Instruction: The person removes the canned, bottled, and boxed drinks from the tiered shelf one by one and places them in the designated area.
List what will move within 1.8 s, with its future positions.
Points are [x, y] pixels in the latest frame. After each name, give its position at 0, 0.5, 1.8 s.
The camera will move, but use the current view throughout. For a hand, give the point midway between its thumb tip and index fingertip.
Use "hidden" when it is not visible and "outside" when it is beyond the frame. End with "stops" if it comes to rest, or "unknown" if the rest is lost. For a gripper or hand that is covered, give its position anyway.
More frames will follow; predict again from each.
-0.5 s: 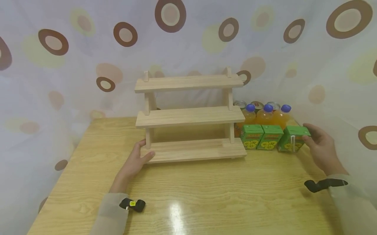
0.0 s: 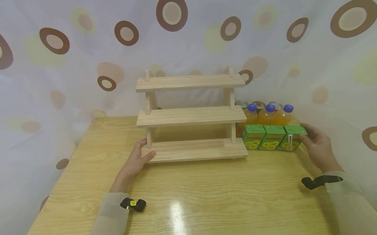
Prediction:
right hand: [300, 128] [298, 129] [314, 135]

